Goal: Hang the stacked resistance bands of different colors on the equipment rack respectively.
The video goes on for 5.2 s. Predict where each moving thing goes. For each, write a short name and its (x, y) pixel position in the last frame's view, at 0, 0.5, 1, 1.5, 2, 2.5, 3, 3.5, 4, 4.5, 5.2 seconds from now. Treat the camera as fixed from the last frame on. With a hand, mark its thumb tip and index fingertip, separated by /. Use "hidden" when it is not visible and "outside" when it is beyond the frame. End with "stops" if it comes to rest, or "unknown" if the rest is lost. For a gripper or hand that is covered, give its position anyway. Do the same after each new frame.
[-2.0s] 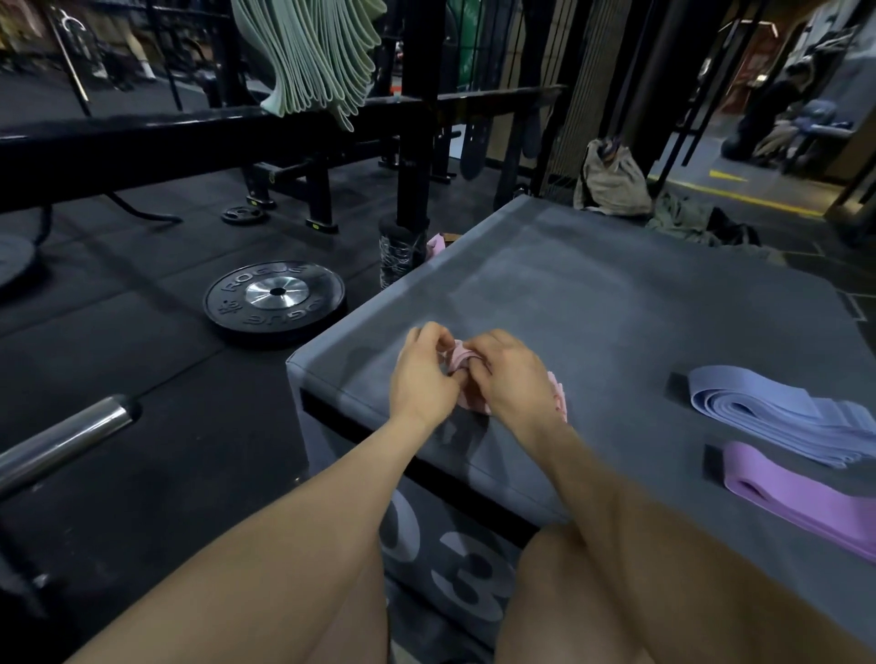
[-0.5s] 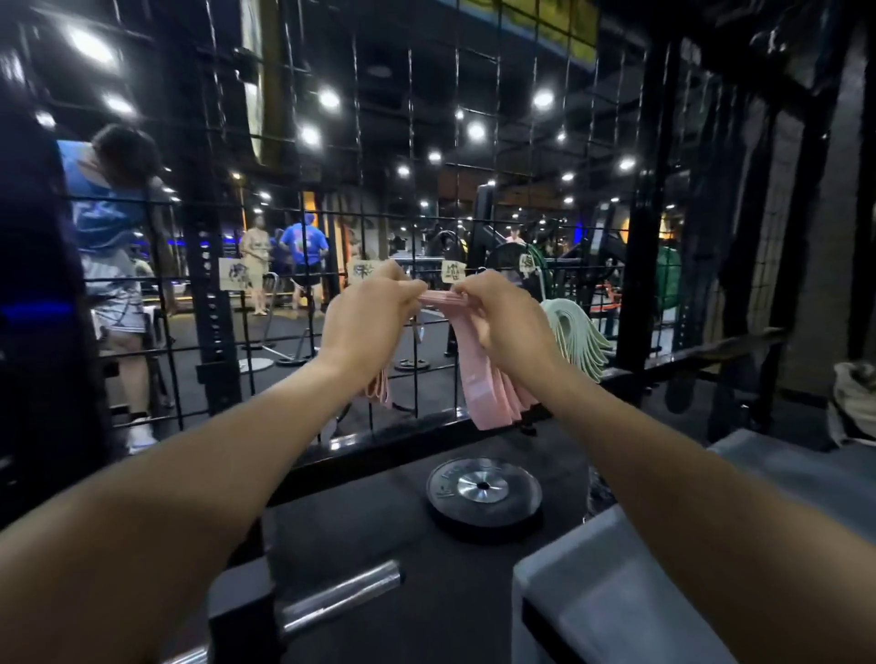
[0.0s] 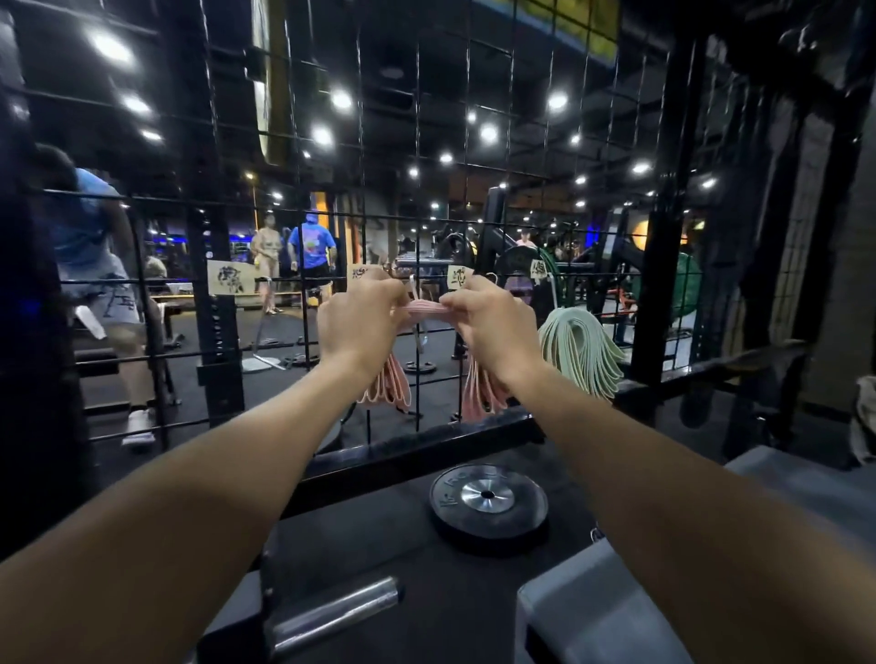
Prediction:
pink resistance band bundle: (445, 335) (453, 366) (441, 401) (438, 400) (441, 401) (427, 412) stops
left hand: (424, 307)/(409, 300) (417, 335)/(408, 331) (424, 342)/(414, 347) (418, 379)/(419, 358) (426, 387)/(423, 354) (680, 521)/(675, 488) outside outside outside outside outside
right hand: (442, 308)/(436, 299) (444, 329)/(441, 324) (454, 344)/(446, 342) (454, 378)/(449, 357) (468, 398)/(464, 357) (759, 546)/(757, 509) outside outside outside outside outside

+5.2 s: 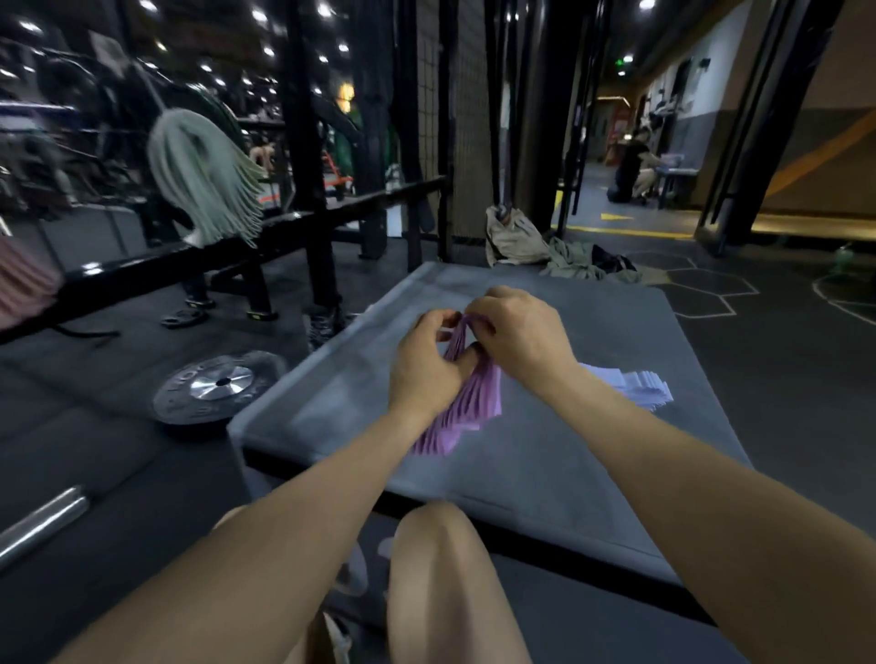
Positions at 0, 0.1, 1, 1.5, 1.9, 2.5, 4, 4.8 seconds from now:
purple resistance band bundle: (465, 390) (433, 381) outside outside outside outside outside outside
left hand: (478, 344)/(462, 319) (443, 328)/(431, 307) outside outside outside outside outside outside
right hand: (480, 314)/(473, 313) (445, 298)/(442, 300) outside outside outside outside outside outside

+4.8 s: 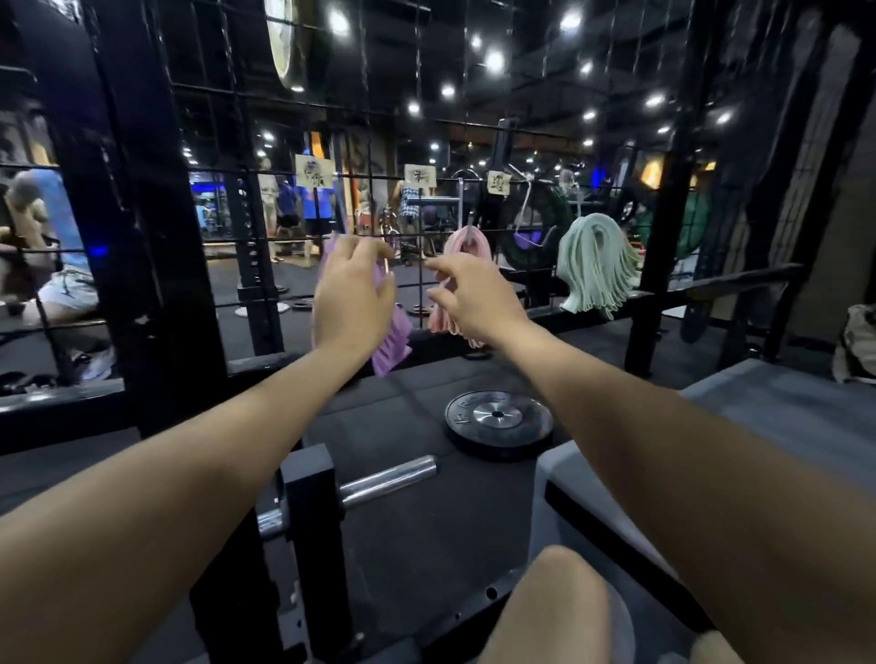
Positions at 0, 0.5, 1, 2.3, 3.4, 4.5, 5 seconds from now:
light blue resistance band bundle: hidden outside outside outside outside (698, 291) (602, 235)
left hand: (384, 268)/(386, 249) (663, 357)/(659, 337) outside outside outside (632, 253)/(628, 233) (559, 195)/(561, 191)
right hand: (429, 288)/(426, 259) (681, 369)/(681, 349) outside outside outside (694, 267)/(679, 251) (605, 220)/(591, 208)

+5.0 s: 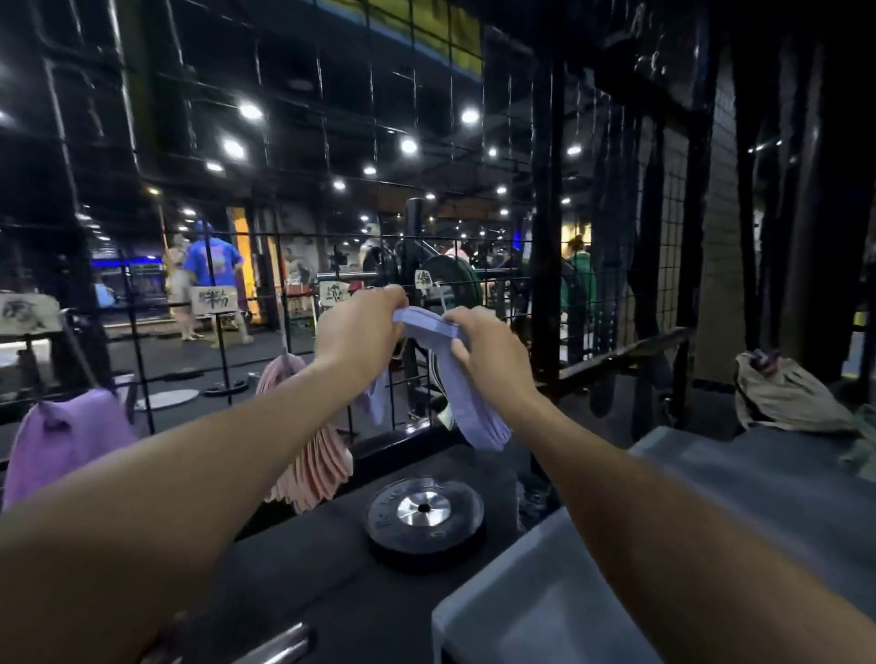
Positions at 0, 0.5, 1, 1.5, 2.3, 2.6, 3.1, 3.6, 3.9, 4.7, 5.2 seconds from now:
light blue resistance band bundle: (441, 366) (423, 353) (409, 369) (398, 387) (394, 388) (403, 386) (407, 389) (395, 394) (401, 372) (399, 397) (413, 403)
left hand: (398, 311)/(402, 304) (382, 302)/(393, 303) (383, 328)/(383, 314) (369, 352)/(359, 343) (382, 344)/(383, 313) (376, 338)/(379, 336) (377, 363)/(370, 347) (366, 379)/(363, 346) (349, 410)/(368, 335) (376, 426)/(369, 352) (411, 329)/(414, 308)
right hand: (457, 336)/(441, 321) (433, 329)/(425, 321) (423, 333)/(411, 325) (407, 344)/(391, 323) (399, 345)/(395, 364) (393, 342)/(397, 354) (392, 354)/(394, 359) (398, 380)/(398, 344) (428, 352)/(409, 338) (415, 404)/(416, 365) (449, 359)/(454, 342)

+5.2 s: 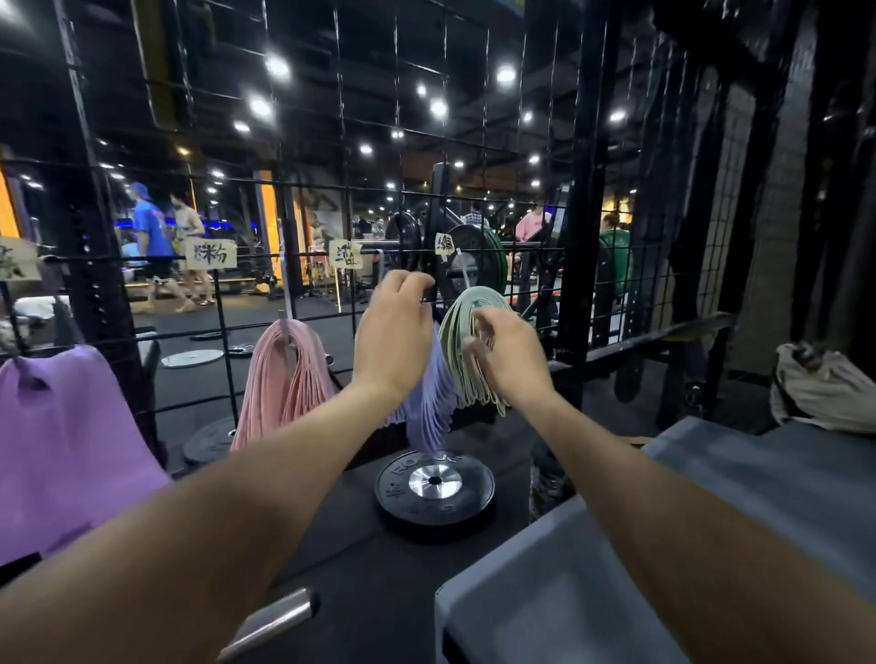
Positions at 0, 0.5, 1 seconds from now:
left hand: (425, 298)/(430, 275) (463, 308)/(455, 305) (477, 304)/(458, 298)
right hand: (466, 334)/(473, 315) (494, 313)/(489, 296) (486, 321)/(490, 316)

